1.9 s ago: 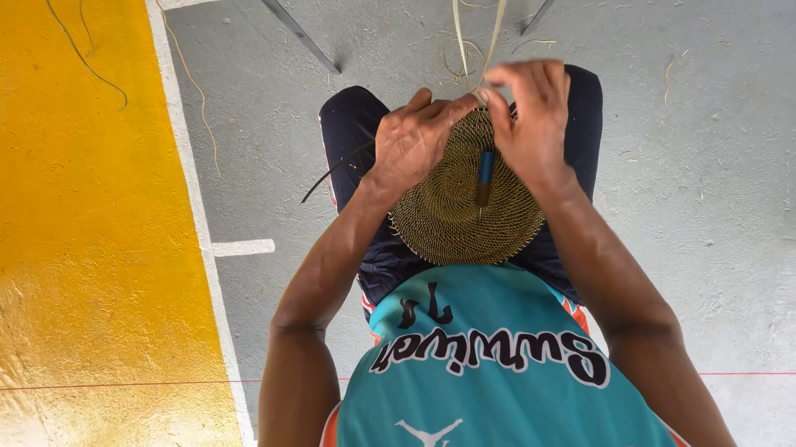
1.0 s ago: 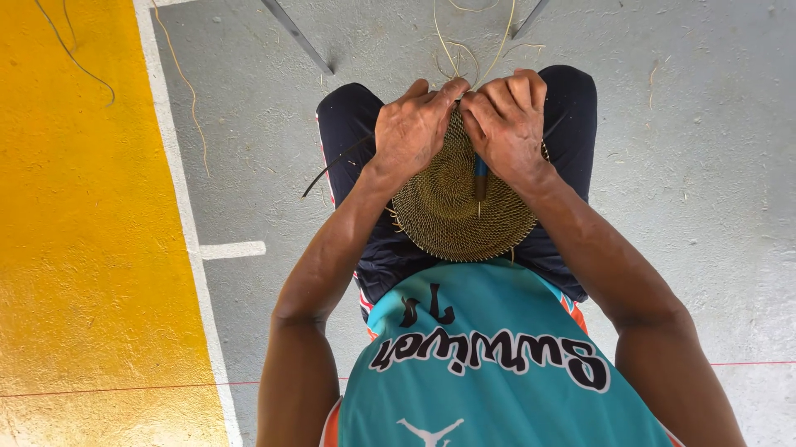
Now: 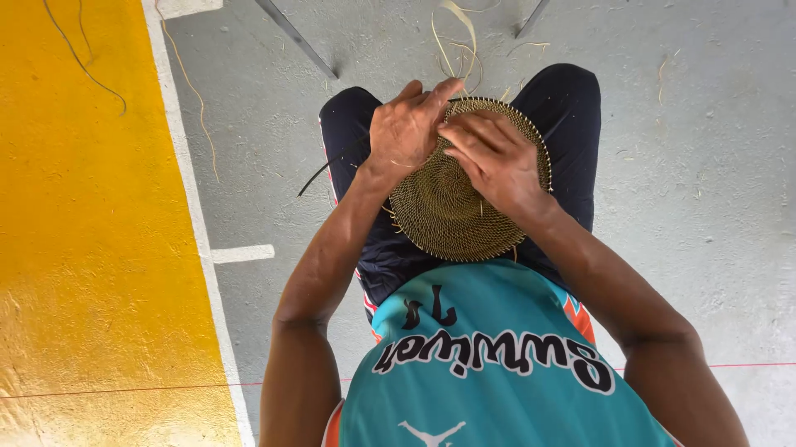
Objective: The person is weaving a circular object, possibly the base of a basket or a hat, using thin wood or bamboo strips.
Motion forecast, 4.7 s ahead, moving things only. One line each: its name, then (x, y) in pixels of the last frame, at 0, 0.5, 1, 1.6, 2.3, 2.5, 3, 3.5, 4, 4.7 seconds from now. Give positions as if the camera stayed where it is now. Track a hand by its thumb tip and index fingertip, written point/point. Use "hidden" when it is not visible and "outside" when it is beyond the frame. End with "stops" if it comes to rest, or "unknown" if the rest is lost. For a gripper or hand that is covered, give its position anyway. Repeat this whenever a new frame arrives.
pale bamboo weaving strip: (463, 22) (448, 160) (484, 142) (513, 137) (497, 100) (481, 77) (430, 175) (569, 118) (592, 171) (585, 169)
left hand: (443, 106)/(453, 77) (430, 97)/(441, 75) (449, 115)/(474, 90) (446, 116)/(460, 83) (444, 109)/(447, 103) (451, 113)/(449, 103) (451, 111)/(444, 105) (471, 115)/(469, 108) (449, 132)/(429, 123) (453, 117)/(458, 103)
right hand: (443, 153)/(445, 128) (465, 222)/(457, 203) (469, 63)/(465, 54) (478, 73)/(485, 64) (518, 95)/(526, 81) (455, 140)/(455, 136) (432, 236)/(433, 228) (490, 120)/(503, 111) (491, 126)/(508, 123) (490, 124)/(505, 122)

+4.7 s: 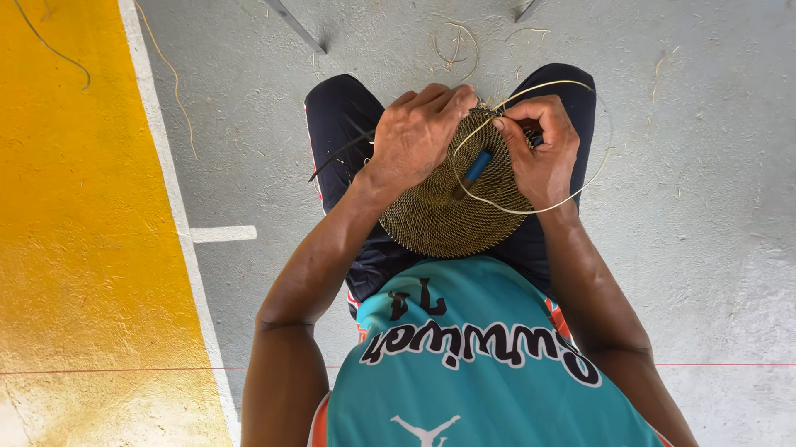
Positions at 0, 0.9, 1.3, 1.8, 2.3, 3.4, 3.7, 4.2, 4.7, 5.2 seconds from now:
round woven basket base: (455, 181) (465, 181) (464, 170) (465, 175) (461, 183) (470, 196) stops
pale bamboo weaving strip: (591, 174) (511, 43) (520, 25) (497, 44) (481, 64) (498, 136) (521, 141) (526, 138) (506, 136) (518, 145)
left hand: (457, 109)/(465, 95) (461, 116)/(498, 99) (456, 88)/(483, 64) (464, 84)/(474, 54) (446, 107)/(452, 96) (455, 127)/(463, 111) (461, 133)/(466, 112) stops
right hand: (496, 120)/(512, 119) (503, 74)/(509, 72) (489, 91)/(493, 85) (490, 98)/(492, 98) (472, 135)/(479, 128) (498, 99)/(503, 91) (498, 101)/(503, 92) (498, 102)/(503, 95) (491, 106)/(496, 95) (486, 112)/(489, 105)

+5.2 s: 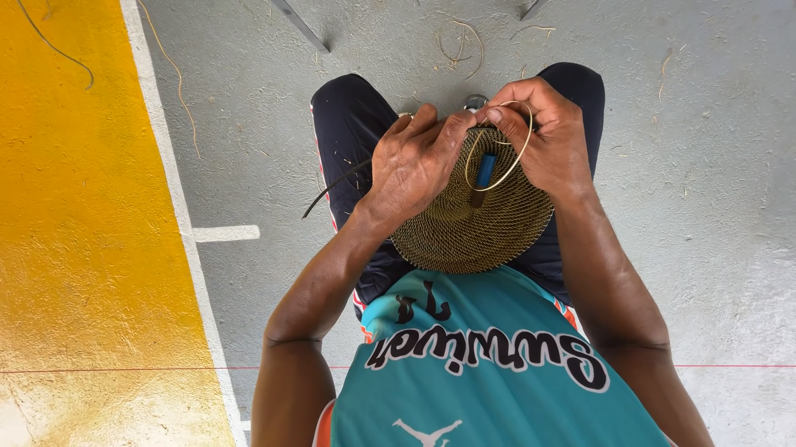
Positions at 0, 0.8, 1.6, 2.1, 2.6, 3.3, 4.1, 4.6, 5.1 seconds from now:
round woven basket base: (471, 196) (474, 197) (475, 198) (475, 197) (469, 195) (474, 194) (457, 172) (456, 180) (479, 209)
blue-handled awl: (483, 181) (483, 181) (483, 181) (483, 181) (483, 181) (483, 181) (465, 176) (590, 142) (543, 162)
pale bamboo weaving strip: (524, 144) (506, 130) (517, 131) (547, 143) (508, 90) (424, 91) (566, 131) (569, 172) (609, 287)
left hand: (461, 135)/(467, 112) (466, 132)/(472, 112) (472, 132)/(471, 116) (473, 128)/(469, 116) (462, 122)/(459, 119) (461, 118)/(482, 92) (459, 86)/(473, 62) (469, 105)/(473, 100) (492, 173)/(502, 157)
right hand: (491, 110)/(494, 103) (481, 117)/(486, 120) (485, 117)/(487, 118) (534, 88)/(536, 84) (489, 130)/(494, 123) (472, 140)/(473, 136) (468, 191)/(457, 179) (559, 155)/(557, 127) (547, 178)/(540, 157)

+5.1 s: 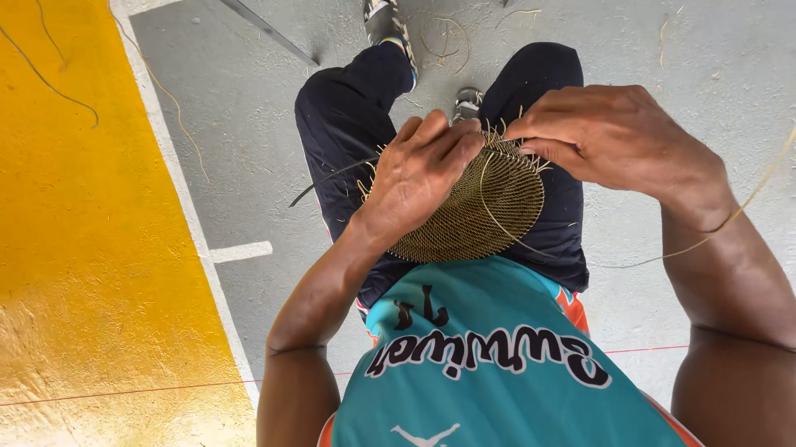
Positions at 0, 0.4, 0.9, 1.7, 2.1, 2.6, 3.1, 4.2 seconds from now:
round woven basket base: (456, 195) (461, 201) (463, 206) (462, 202) (464, 204) (462, 203) (465, 199) (462, 178)
blue-handled awl: (520, 139) (521, 152) hidden hidden hidden hidden hidden (455, 191)
pale bamboo weaving strip: (597, 264) (635, 261) (652, 258) (682, 292) (603, 319) (601, 311) (599, 303) (496, 291)
left hand: (467, 157)/(473, 139) (483, 169)/(491, 149) (484, 166)/(495, 147) (482, 162)/(501, 137) (482, 161)/(501, 137) (483, 162)/(501, 135) (477, 158)/(463, 137) (460, 109)/(453, 91)
right hand: (523, 155)/(514, 134) (536, 155)/(516, 141) (525, 167)/(521, 151) (534, 158)/(516, 141) (542, 157)/(508, 138) (520, 156)/(512, 139) (540, 146)/(506, 127) (458, 211)/(446, 185)

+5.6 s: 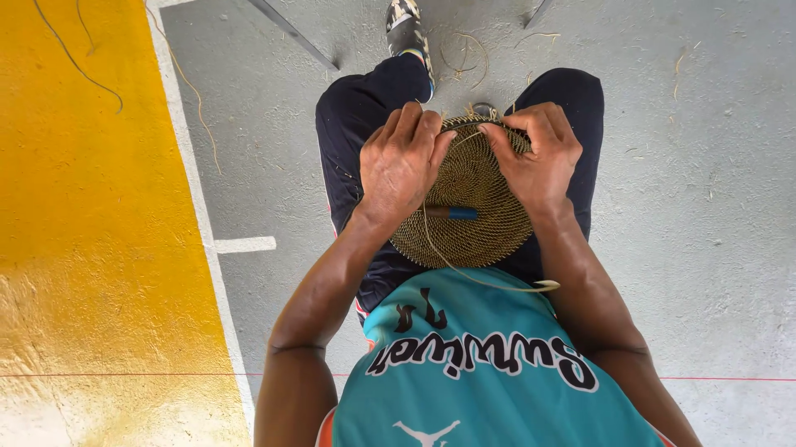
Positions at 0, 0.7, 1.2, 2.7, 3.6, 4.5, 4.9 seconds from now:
pale bamboo weaving strip: (485, 283) (600, 99) (642, 84) (536, 76) (614, 154) (587, 90) (545, 73)
left hand: (453, 135)/(434, 123) (454, 120)/(445, 110) (435, 109)/(426, 106) (447, 127)/(446, 115) (441, 129)/(443, 98) (442, 109)/(446, 98) (440, 123)/(451, 109)
right hand: (483, 124)/(506, 121) (504, 109)/(509, 107) (727, 39)/(713, 52) (493, 105)/(489, 110) (503, 131)/(506, 125) (491, 125)/(498, 98) (484, 107)/(484, 105)

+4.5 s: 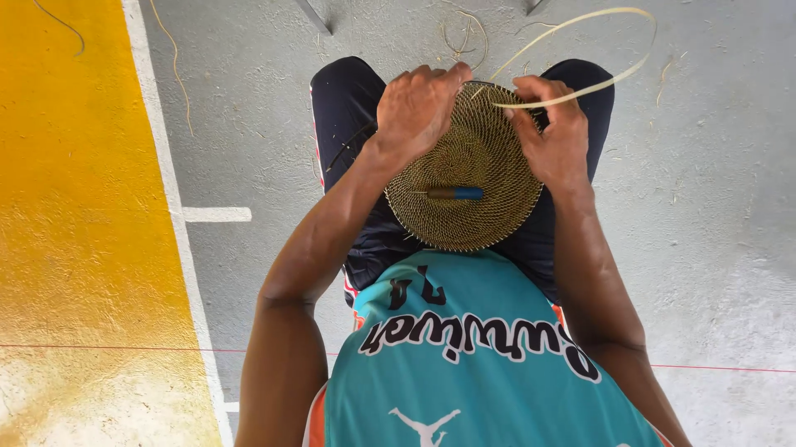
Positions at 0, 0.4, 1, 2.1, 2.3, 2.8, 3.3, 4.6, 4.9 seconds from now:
pale bamboo weaving strip: (616, 78) (575, 56) (545, 42) (584, 137) (533, 107) (569, 103) (564, 112) (521, 58) (533, 49)
left hand: (456, 85)/(461, 73) (453, 99)/(466, 85) (452, 98)/(505, 77) (453, 91)/(500, 75) (455, 91)/(499, 73) (454, 92)/(473, 69) (456, 96)/(467, 71) (457, 101)/(491, 79) (458, 95)/(490, 78)
right hand: (508, 106)/(520, 77) (504, 86)/(506, 84) (511, 66)/(510, 65) (668, 55)/(650, 39) (512, 48)/(517, 27) (502, 69)/(508, 65) (499, 74)/(505, 68) (497, 79)/(503, 77) (506, 105)/(509, 89)

